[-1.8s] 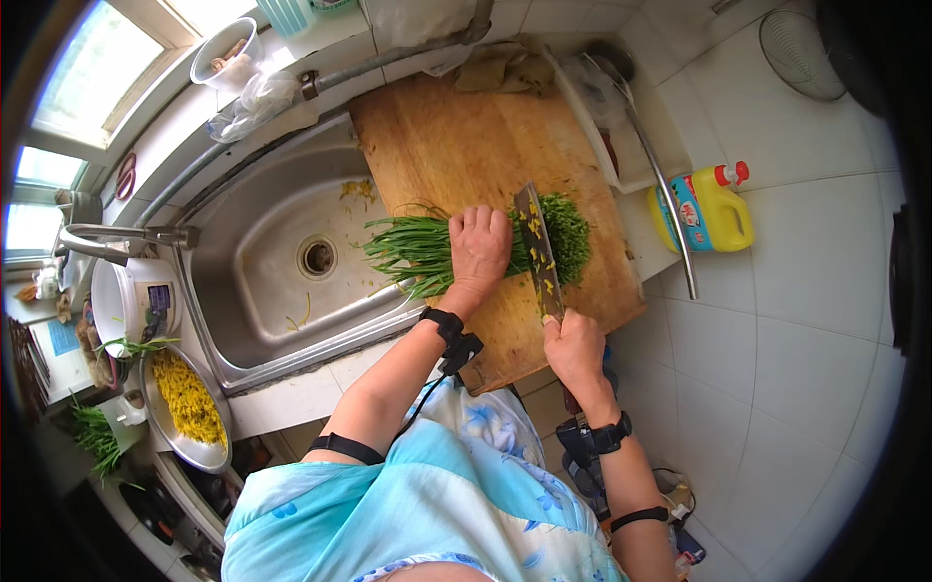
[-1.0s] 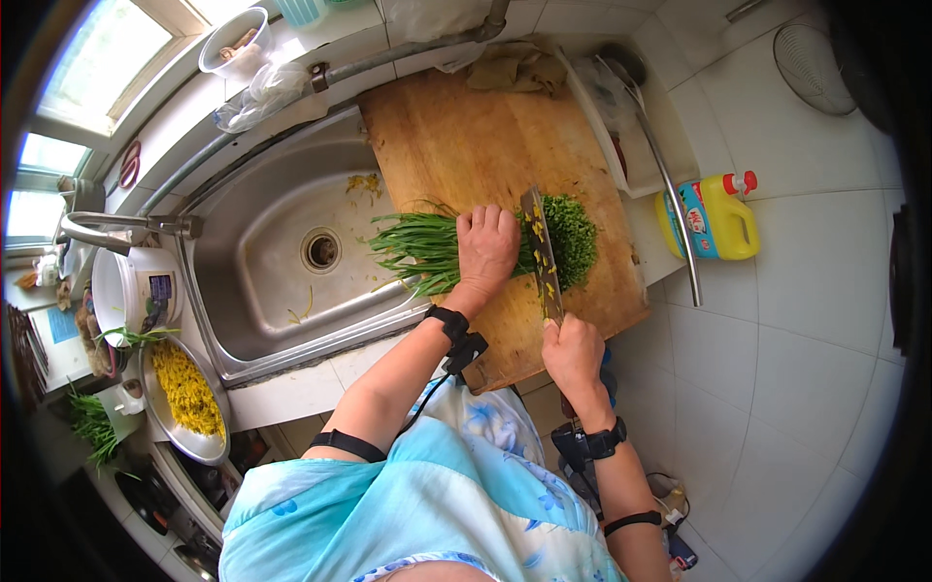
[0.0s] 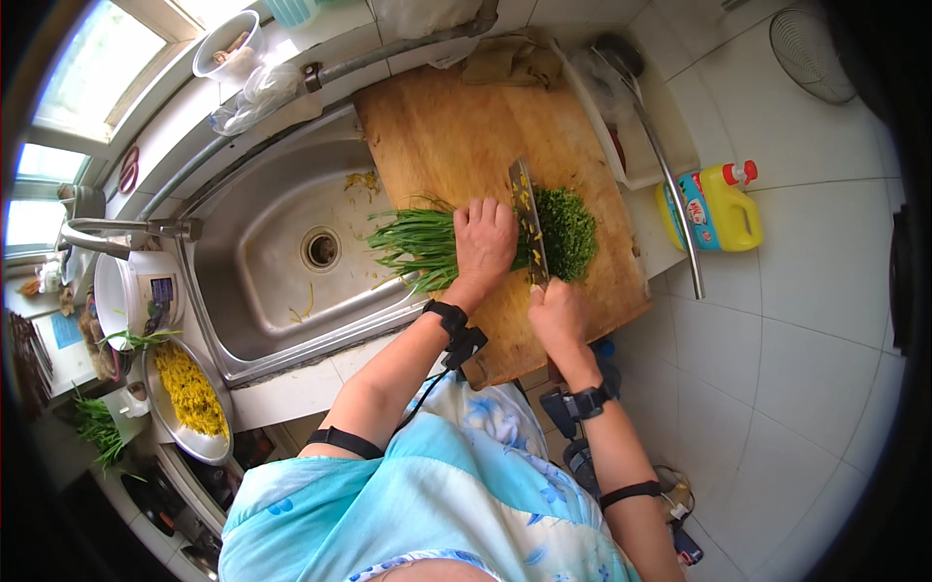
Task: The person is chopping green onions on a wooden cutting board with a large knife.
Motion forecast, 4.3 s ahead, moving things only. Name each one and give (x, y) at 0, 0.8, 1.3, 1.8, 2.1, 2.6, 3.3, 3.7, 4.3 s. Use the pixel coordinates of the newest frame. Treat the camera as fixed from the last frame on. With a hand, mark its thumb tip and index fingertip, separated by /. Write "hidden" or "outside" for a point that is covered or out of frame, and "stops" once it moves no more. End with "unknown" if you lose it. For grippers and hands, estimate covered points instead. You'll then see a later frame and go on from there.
large steel cleaver: (530, 227) (529, 228) (534, 247) (535, 218) (532, 247) (526, 219) (540, 225) (546, 224) (540, 247)
right hand: (534, 293)/(543, 303) (532, 294)/(541, 304) (539, 313)/(548, 324) (538, 279)/(543, 291) (536, 312)/(545, 323) (530, 278)/(538, 288) (523, 283)/(539, 289) (536, 284)/(552, 286) (547, 316)/(557, 318)

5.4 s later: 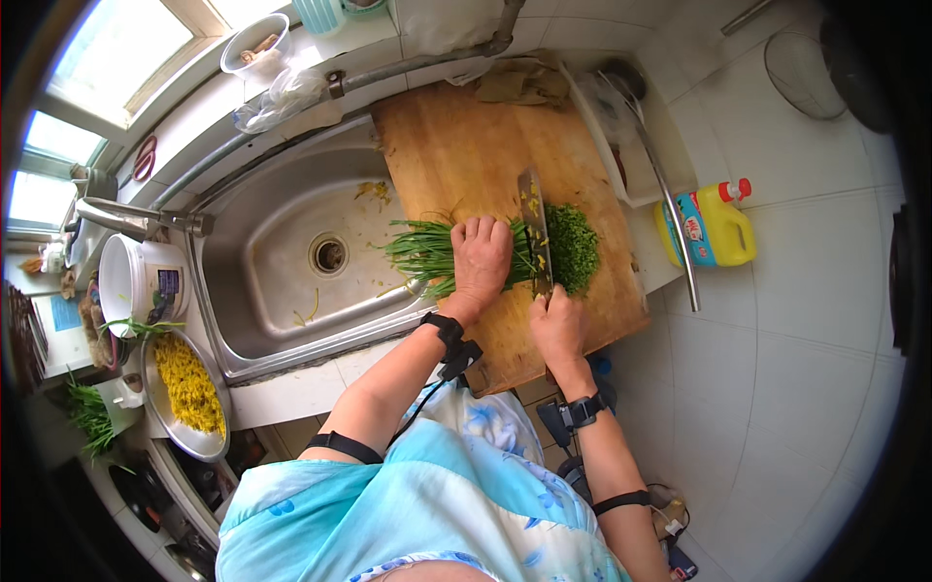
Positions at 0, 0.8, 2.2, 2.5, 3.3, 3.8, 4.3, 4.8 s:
large steel cleaver: (536, 237) (537, 240) (521, 244) (544, 241) (543, 238) (520, 250) (523, 235) (547, 253)
right hand: (540, 298)/(547, 305) (541, 301)/(548, 305) (529, 308)/(537, 313) (537, 303)/(543, 312) (540, 309)/(545, 314) (527, 313)/(535, 320) (528, 294)/(534, 300) (552, 312)/(556, 315)

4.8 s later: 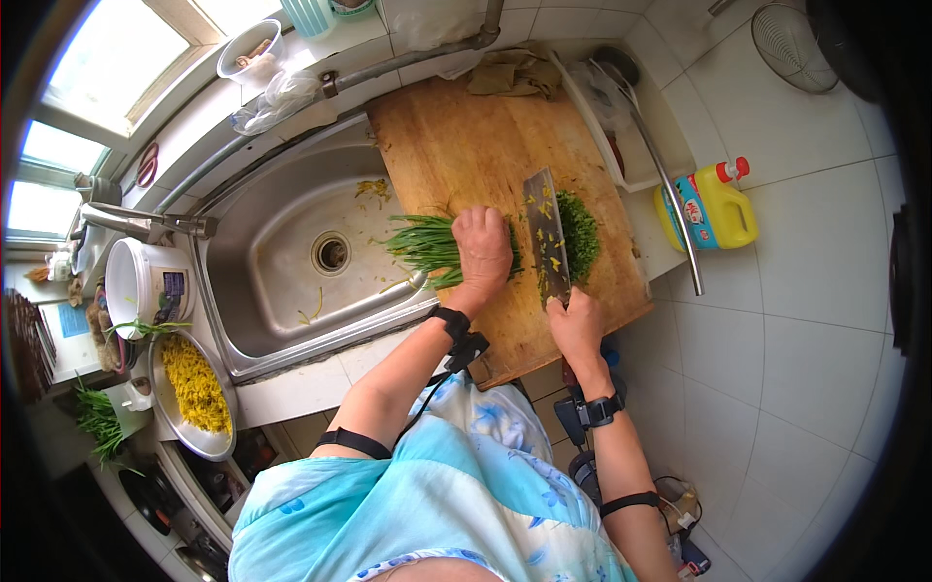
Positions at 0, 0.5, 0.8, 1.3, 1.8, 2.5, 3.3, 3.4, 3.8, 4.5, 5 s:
large steel cleaver: (549, 242) (536, 236) (538, 252) (538, 254) (537, 239) (535, 238) (531, 250) (535, 257) (522, 227) (516, 227) (528, 244)
left hand: (503, 223)/(500, 220) (505, 236)/(507, 228) (510, 286)/(515, 253) (499, 263)/(499, 258) (502, 256)/(501, 255) (501, 254)/(501, 253) (502, 258)/(503, 255) (502, 257)/(503, 254) (500, 259)/(503, 254) (503, 259)/(506, 256) (487, 255)/(490, 239)
right hand: (555, 301)/(560, 304) (543, 299)/(549, 304) (550, 318)/(558, 323) (548, 319)/(556, 325) (549, 307)/(554, 312) (543, 308)/(550, 313) (543, 317)/(550, 322) (544, 323)/(551, 328) (534, 288)/(541, 291) (530, 290)/(538, 295) (539, 313)/(547, 322)

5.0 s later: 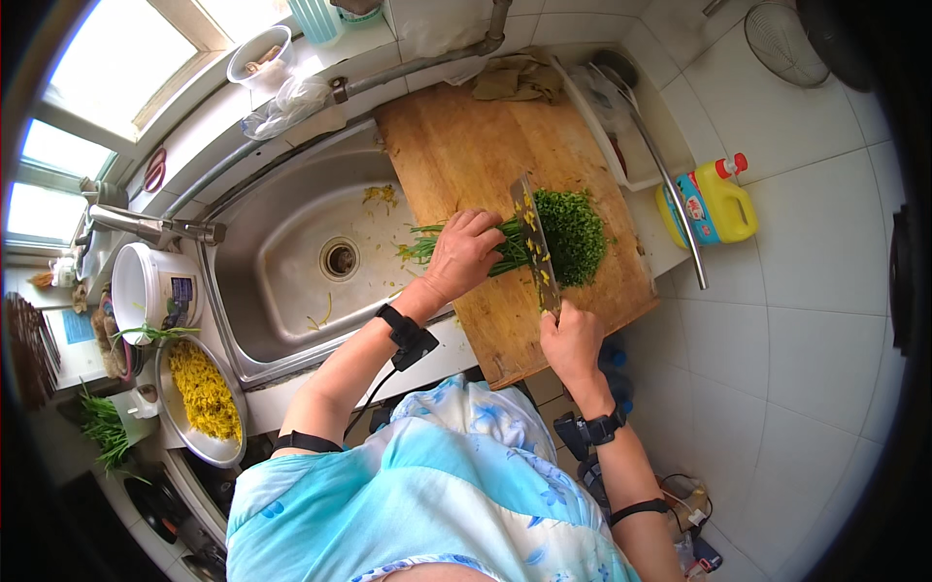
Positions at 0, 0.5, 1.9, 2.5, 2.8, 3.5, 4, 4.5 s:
large steel cleaver: (536, 244) (534, 256) (516, 238) (526, 255) (516, 236) (512, 239) (545, 244) (543, 246)
left hand: (497, 256)/(499, 241) (502, 274)/(508, 250) (498, 258)/(498, 256) (498, 258)/(498, 256) (496, 258)/(498, 256) (497, 257)/(497, 256) (515, 252)/(519, 247) (522, 257)/(527, 250)
right hand: (548, 312)/(556, 321) (547, 320)/(555, 327) (530, 297)/(539, 301) (544, 321)/(551, 324) (533, 294)/(540, 300) (528, 302)/(536, 306) (556, 303)/(565, 309) (545, 304)/(557, 308)

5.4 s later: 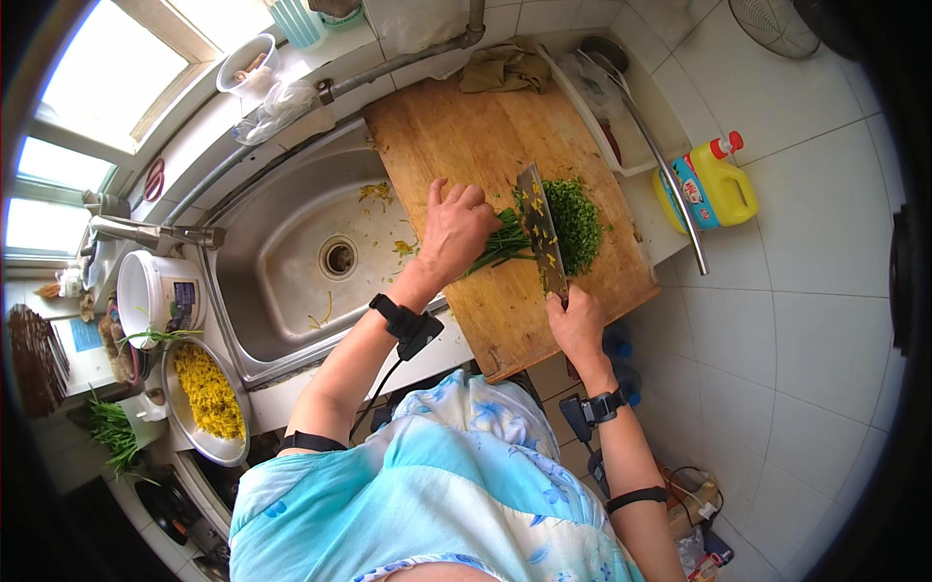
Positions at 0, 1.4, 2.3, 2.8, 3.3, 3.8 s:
large steel cleaver: (543, 236) (538, 233) (536, 234) (534, 245) (523, 231) (534, 240)
left hand: (483, 221)/(487, 214) (490, 217)/(493, 205) (501, 252)/(508, 235) (504, 253)/(502, 247) stops

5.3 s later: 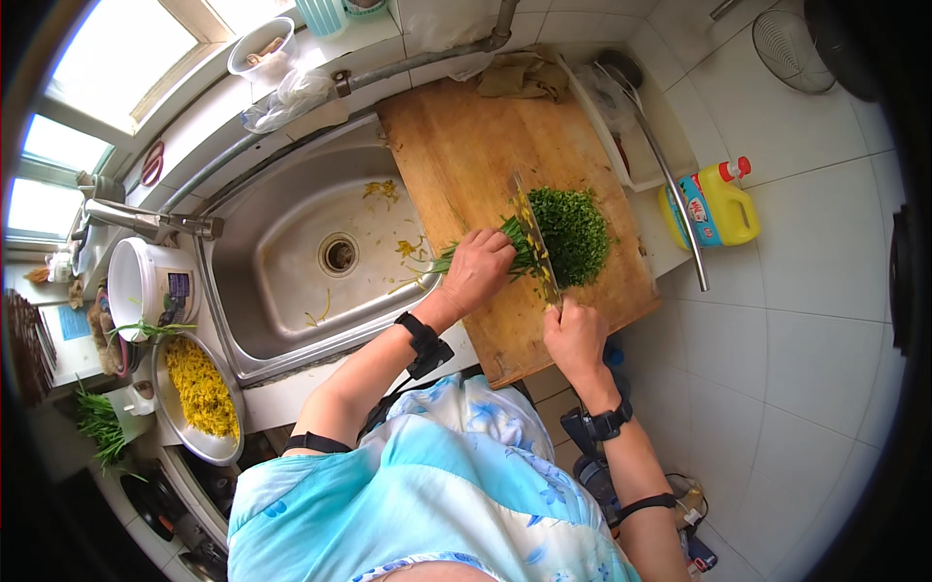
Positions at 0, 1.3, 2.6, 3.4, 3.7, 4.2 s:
large steel cleaver: (536, 242) (520, 226) (527, 259) (546, 242) (573, 229) (635, 242)
left hand: (506, 260)/(509, 255) (502, 261)/(506, 258) (502, 259)/(499, 257) (501, 259)/(502, 254) (515, 246)/(522, 241) (587, 282)/(587, 282)
right hand: (549, 308)/(558, 312) (536, 288)/(543, 292) (545, 320)/(554, 324) (559, 298)/(562, 308) (575, 297)/(581, 307) (624, 303)/(628, 317)

